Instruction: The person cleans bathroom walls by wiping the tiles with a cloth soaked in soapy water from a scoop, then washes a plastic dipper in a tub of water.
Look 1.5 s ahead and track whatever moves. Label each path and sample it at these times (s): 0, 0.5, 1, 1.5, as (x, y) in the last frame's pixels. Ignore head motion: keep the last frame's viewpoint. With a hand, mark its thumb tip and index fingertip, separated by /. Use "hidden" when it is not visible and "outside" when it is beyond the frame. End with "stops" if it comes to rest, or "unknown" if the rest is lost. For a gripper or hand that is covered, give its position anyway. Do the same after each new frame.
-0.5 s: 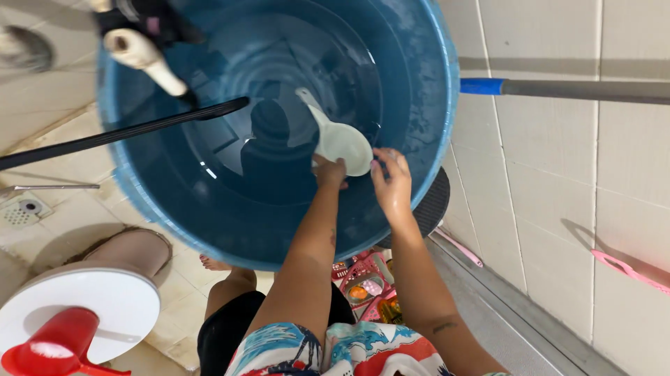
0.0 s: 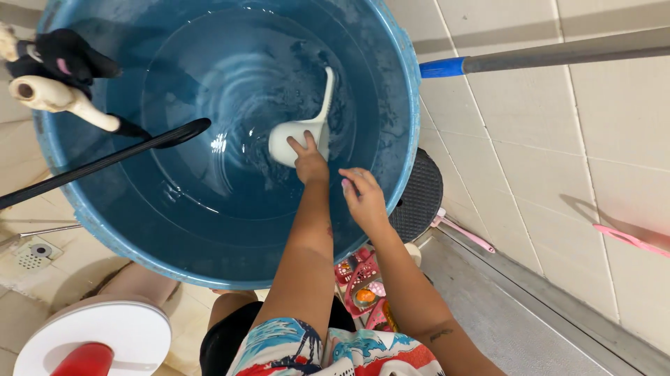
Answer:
white plastic dipper: (299, 138) (271, 220) outside outside
left hand: (313, 159)/(306, 131) (233, 248)/(229, 206) outside outside
right hand: (345, 182)/(343, 172) (324, 281)/(311, 274) (91, 322)/(83, 317) (19, 339)/(20, 327)

